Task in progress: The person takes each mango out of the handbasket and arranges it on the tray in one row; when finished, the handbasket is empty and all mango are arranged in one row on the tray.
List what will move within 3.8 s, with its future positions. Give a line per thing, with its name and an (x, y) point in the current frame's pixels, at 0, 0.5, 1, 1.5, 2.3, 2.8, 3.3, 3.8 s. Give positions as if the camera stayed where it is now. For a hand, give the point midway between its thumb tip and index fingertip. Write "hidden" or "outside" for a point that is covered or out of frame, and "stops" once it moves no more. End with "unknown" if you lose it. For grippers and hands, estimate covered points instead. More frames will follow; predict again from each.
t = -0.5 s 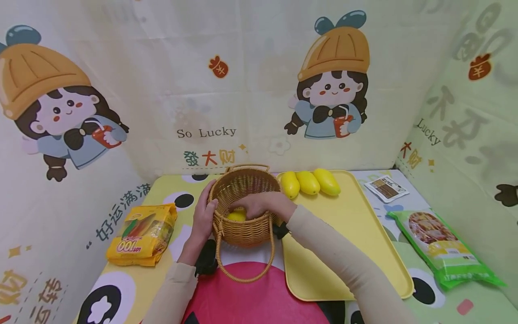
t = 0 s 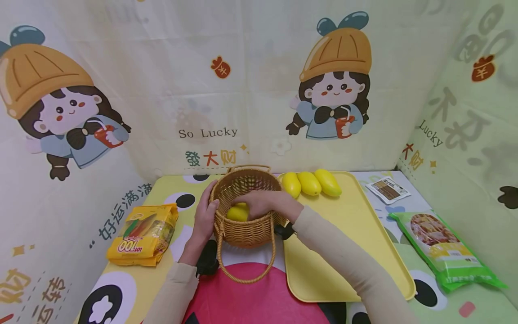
yellow mango: (239, 213) (244, 202) (251, 188) (264, 173) (299, 168) (322, 167) (342, 172) (345, 183)
right hand: (237, 214) (242, 203) (251, 187) (264, 172) (300, 165) (324, 165) (344, 170) (349, 179)

